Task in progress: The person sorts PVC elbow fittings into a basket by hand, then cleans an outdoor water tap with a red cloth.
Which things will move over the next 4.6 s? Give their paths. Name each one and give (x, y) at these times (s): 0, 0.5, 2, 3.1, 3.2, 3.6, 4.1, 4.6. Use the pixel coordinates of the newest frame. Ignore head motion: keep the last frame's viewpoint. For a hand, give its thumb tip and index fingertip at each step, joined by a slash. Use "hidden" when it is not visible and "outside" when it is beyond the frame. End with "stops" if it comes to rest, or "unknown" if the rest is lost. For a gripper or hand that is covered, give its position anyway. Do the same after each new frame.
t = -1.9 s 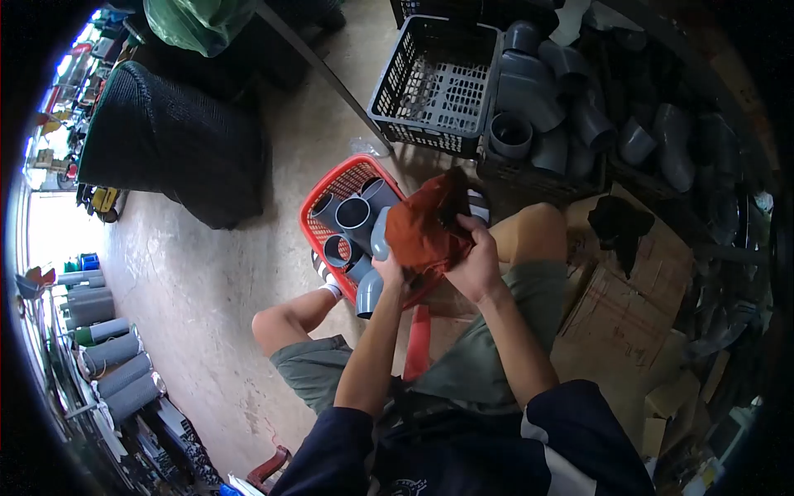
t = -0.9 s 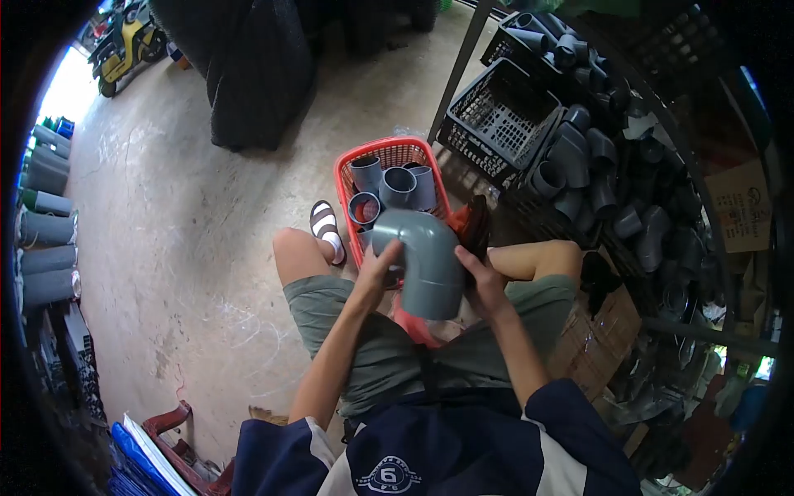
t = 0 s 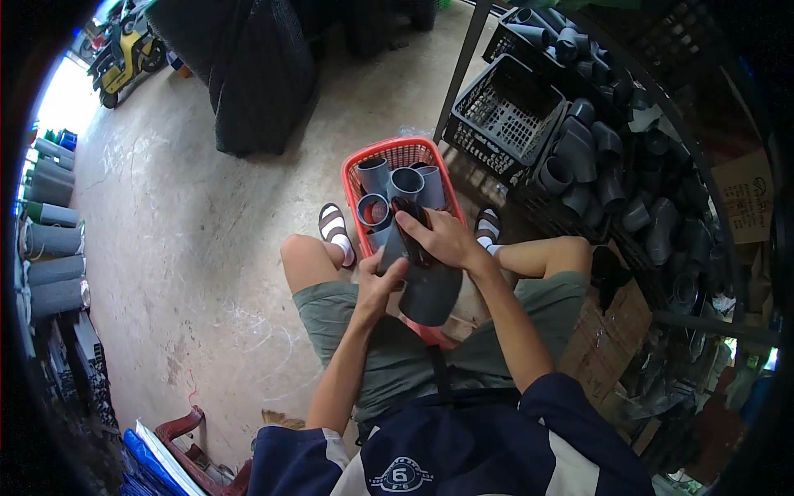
red cloth with dark trim: (413, 232) (444, 247) (448, 268) outside (223, 10) (173, 100) (93, 130) (84, 127)
large grey PVC elbow fitting: (424, 275) (403, 271) (592, 339) hidden hidden hidden hidden hidden
left hand: (405, 262)/(405, 260) (361, 248)/(379, 243) (361, 316)/(357, 297) (68, 309)/(82, 303) unknown
right hand: (398, 227)/(403, 209) (438, 243)/(440, 241) (467, 239)/(456, 242) outside outside (169, 97)/(168, 112) (92, 122)/(97, 126) (89, 124)/(93, 127)

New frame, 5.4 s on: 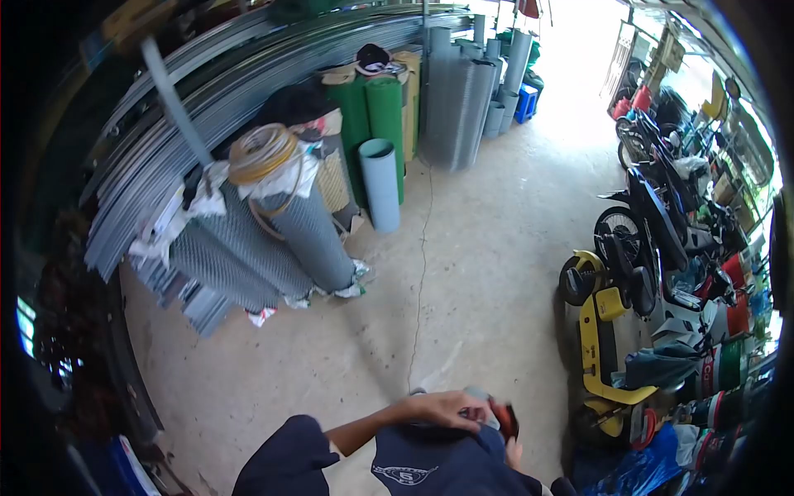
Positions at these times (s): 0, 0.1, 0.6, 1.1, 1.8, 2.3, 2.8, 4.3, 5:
red cloth with dark trim: (504, 418) (521, 380) (563, 229) (587, 165) (599, 121) (598, 114) (598, 108) hidden (586, 52)
left hand: (478, 429)/(482, 425) (531, 366)/(538, 361) (678, 174)/(685, 178) (636, 95)/(641, 96) (628, 75)/(632, 75) (614, 59)/(617, 59) (609, 54)/(612, 54) (573, 62)/(572, 62) (571, 49)/(571, 51)
right hand: (512, 424)/(509, 430) (516, 409)/(512, 417) (565, 226)/(565, 235) (585, 198)/(583, 205) (591, 123)/(590, 127) (594, 118)/(593, 122) (599, 107)/(598, 111) (591, 68)/(592, 70) (584, 52)/(585, 53)

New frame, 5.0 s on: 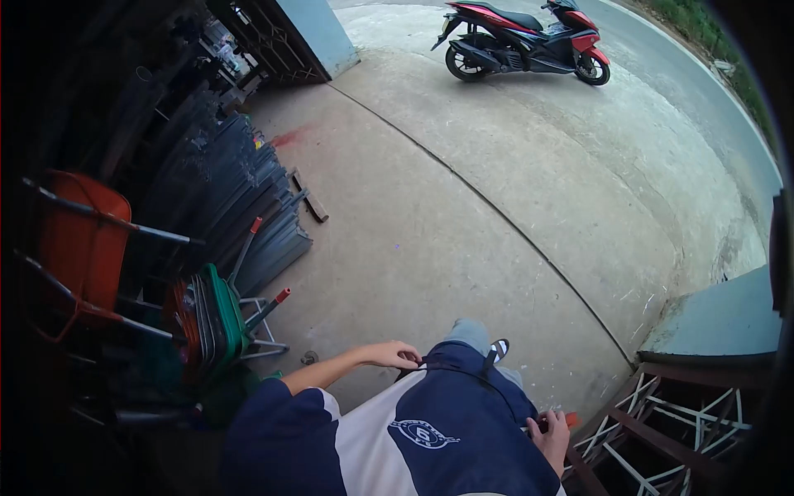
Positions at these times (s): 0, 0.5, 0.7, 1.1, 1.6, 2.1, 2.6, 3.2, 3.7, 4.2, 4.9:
red cloth with dark trim: (561, 422) (663, 270) (688, 241) (709, 206) (726, 149) (753, 190) (766, 240) (759, 267) (731, 311) (730, 331) (734, 328)
left hand: (416, 366)/(420, 361) (569, 217)/(568, 215) (602, 181)/(599, 181) (647, 144)/(644, 145) (721, 148)/(723, 148) (754, 185)/(754, 184) (763, 246)/(761, 252) (757, 271)/(757, 274) (732, 311)/(730, 315) (730, 331)/(728, 338) (734, 330)/(732, 336)
right hand: (530, 423)/(541, 421) (653, 271)/(651, 279) (677, 227)/(674, 240) (707, 195)/(706, 206) (738, 156)/(734, 154) (755, 204)/(755, 208) (774, 250)/(773, 252) (757, 299)/(755, 301) (738, 331)/(737, 334) stops

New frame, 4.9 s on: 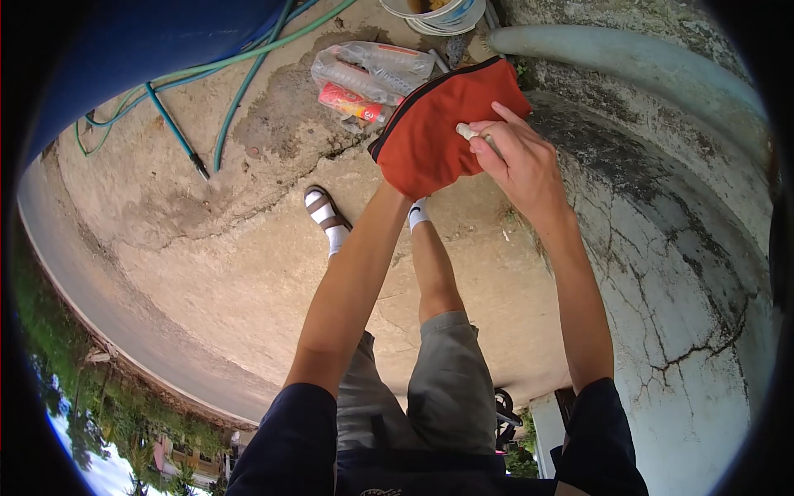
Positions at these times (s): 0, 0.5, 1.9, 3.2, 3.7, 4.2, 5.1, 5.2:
red cloth with dark trim: (440, 130) (433, 122) (436, 109) (428, 124) (435, 126) (430, 118) (414, 135) (414, 138)
left hand: (473, 139)/(463, 94) (473, 133)/(470, 88) (459, 117)/(441, 83) (485, 127)/(470, 107) (490, 127)/(473, 114) (479, 111)/(456, 103) (426, 112)/(410, 95) (415, 107)/(412, 100)
right hand: (470, 141)/(484, 134) (467, 135)/(479, 129) (480, 127)/(468, 125) (481, 126)/(465, 119) (492, 126)/(478, 116) (492, 122)/(480, 114) (449, 99)/(415, 99) (442, 104)/(414, 105)

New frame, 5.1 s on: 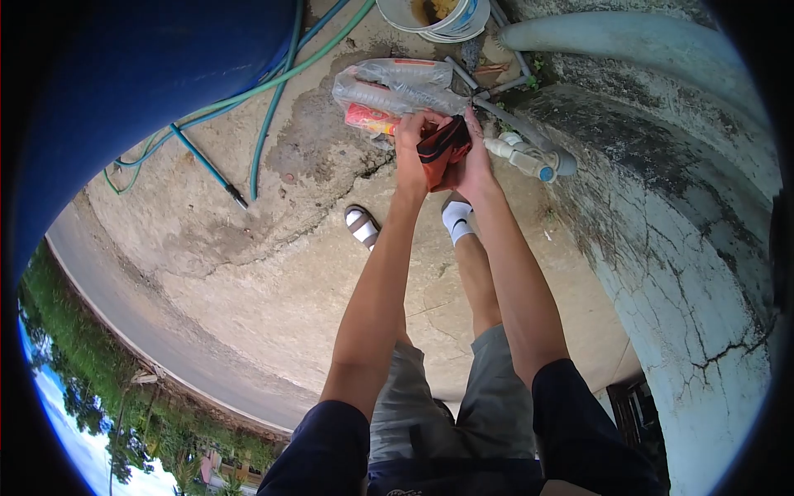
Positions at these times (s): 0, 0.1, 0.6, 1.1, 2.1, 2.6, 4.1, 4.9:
red cloth with dark trim: (443, 151) (443, 154) (465, 115) (472, 110) (470, 124) (476, 129) (490, 106) (480, 111)
left hand: (451, 128)/(432, 112) (440, 124)/(436, 117) (449, 104)/(445, 100) (456, 85)/(470, 104) (457, 111)/(458, 107) (455, 96)/(464, 114) (463, 88)/(465, 101) (451, 91)/(455, 111)
right hand: (472, 110)/(438, 114) (466, 116)/(439, 121) (478, 110)/(480, 101) (486, 99)/(472, 102) (493, 100)/(488, 100) (496, 121)/(492, 110) (473, 84)/(466, 96) (468, 97)/(469, 101)

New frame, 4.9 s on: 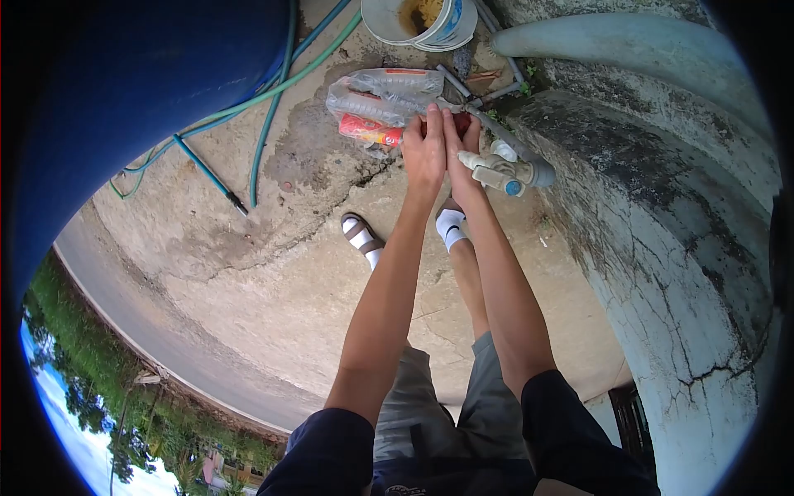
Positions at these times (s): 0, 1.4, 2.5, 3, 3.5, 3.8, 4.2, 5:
red cloth with dark trim: (460, 124) (431, 135) (446, 150) (440, 154) (446, 156) (434, 156) (440, 149) (453, 136)
left hand: (430, 106)/(436, 124) (413, 156)/(402, 150) (422, 136)/(423, 126) (411, 135)/(424, 132) (419, 130)/(426, 125) (421, 127)/(426, 122) (438, 112)/(441, 117) (437, 118)/(447, 123)
right hand: (447, 111)/(451, 114) (471, 118)/(474, 117) (490, 137)/(478, 130) (477, 147)/(473, 136) (469, 120)/(449, 111) (443, 128)/(424, 126) (456, 113)/(436, 114) (458, 105)/(462, 106)

